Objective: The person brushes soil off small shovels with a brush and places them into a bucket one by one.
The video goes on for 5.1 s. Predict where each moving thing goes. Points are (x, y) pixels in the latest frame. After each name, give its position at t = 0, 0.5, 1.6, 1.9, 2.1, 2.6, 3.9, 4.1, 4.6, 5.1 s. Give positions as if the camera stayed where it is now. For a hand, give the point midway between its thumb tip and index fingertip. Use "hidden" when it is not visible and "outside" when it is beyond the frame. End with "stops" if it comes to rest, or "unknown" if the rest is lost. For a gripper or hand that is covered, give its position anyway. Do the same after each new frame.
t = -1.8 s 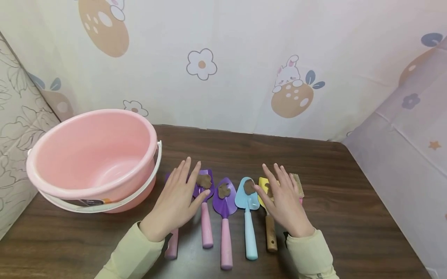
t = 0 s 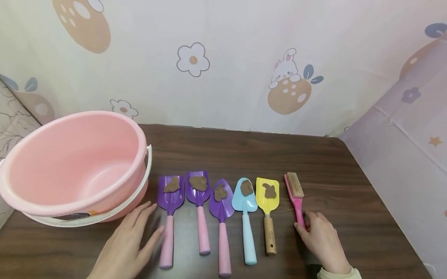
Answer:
pink scrub brush: (296, 198) (305, 197) (304, 196) (302, 193) (299, 193) (290, 195) (280, 201) (278, 203) (278, 204) (275, 205)
purple square shovel with pink handle: (170, 216) (170, 216) (170, 216) (170, 216) (170, 216) (170, 216) (161, 217) (159, 218) (168, 221) (175, 226)
brown soil clump: (172, 184) (172, 184) (172, 184) (172, 184) (172, 184) (172, 184) (170, 187) (168, 188) (182, 186) (190, 189)
left hand: (166, 218) (162, 221) (163, 219) (162, 219) (160, 219) (165, 224) (166, 227) (164, 227) (175, 232) (184, 237)
right hand: (309, 222) (316, 219) (318, 212) (320, 216) (318, 217) (312, 219) (302, 225) (301, 226) (299, 227) (295, 228)

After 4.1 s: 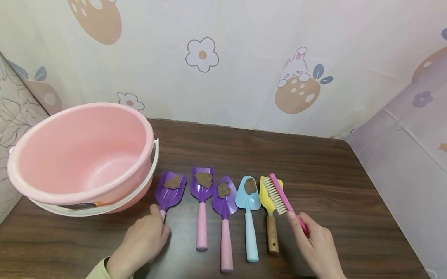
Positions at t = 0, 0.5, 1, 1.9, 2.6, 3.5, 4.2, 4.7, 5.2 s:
pink scrub brush: (284, 203) (283, 203) (280, 205) (256, 227) (236, 235) (246, 223) (270, 205) (254, 217) (232, 231)
purple square shovel with pink handle: (163, 212) (172, 216) (179, 221) (194, 226) (205, 229) (204, 233) (201, 238) (199, 235) (199, 235)
brown soil clump: (172, 183) (186, 182) (194, 185) (210, 190) (221, 196) (222, 197) (250, 167) stops
left hand: (167, 222) (178, 226) (187, 232) (202, 237) (210, 241) (211, 247) (206, 252) stops
right hand: (304, 226) (302, 228) (298, 229) (271, 247) (253, 252) (262, 241) (286, 224) (269, 236) (249, 250)

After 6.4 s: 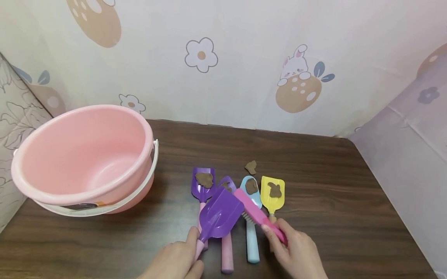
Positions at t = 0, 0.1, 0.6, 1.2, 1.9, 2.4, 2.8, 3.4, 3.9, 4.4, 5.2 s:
pink scrub brush: (258, 215) (252, 224) (227, 241) (231, 239) (269, 200) (249, 222) (228, 241) (301, 192) (292, 197) (289, 200) (285, 202)
purple square shovel with pink handle: (202, 240) (202, 240) (201, 239) (204, 239) (201, 239) (200, 236) (204, 235) (201, 244) (194, 231) (186, 222) (155, 200)
left hand: (206, 255) (207, 254) (207, 252) (211, 251) (206, 249) (207, 248) (210, 245) (209, 254) (201, 242) (191, 233) (162, 217)
right hand: (274, 234) (268, 240) (247, 254) (253, 249) (289, 226) (265, 237) (247, 252) (308, 221) (306, 225) (303, 228) (301, 230)

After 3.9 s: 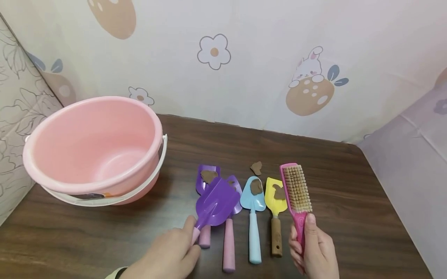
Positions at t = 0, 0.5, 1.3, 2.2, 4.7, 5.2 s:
pink scrub brush: (298, 202) (295, 205) (291, 206) (291, 207) (287, 207) (286, 206)
purple square shovel with pink handle: (198, 229) (191, 220) (164, 199) (98, 147) (111, 155) (109, 158)
left hand: (204, 239) (195, 230) (168, 213) (102, 159) (109, 161) (113, 165)

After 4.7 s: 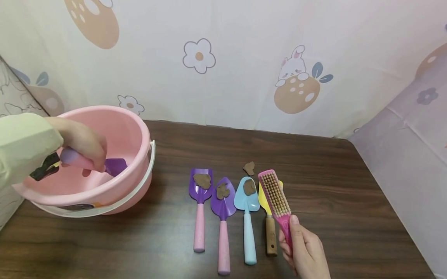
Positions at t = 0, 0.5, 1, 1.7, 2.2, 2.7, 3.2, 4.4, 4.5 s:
purple square shovel with pink handle: (96, 164) (94, 168) (90, 175) (86, 183) stops
left hand: (98, 171) (102, 174) (97, 175) (100, 173) (118, 159) (103, 144) (102, 159) (156, 210) (161, 213)

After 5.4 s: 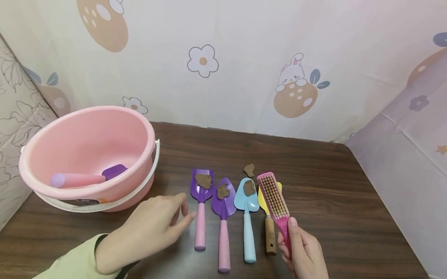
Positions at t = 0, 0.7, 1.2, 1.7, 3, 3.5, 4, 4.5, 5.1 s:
pink scrub brush: (277, 207) (276, 206) (275, 206) (274, 205) (273, 206) (271, 206) (266, 208) (257, 212) (249, 222)
purple square shovel with pink handle: (201, 205) (201, 205) (202, 205) (202, 205) (196, 204) (202, 214) (206, 220) (208, 223) (211, 226)
left hand: (196, 217) (218, 231) (215, 223) (210, 221) (202, 218) (209, 229) (214, 233) (215, 238) (218, 243)
right hand: (294, 233) (293, 232) (293, 232) (292, 231) (291, 232) (289, 231) (285, 231) (279, 233) (269, 240)

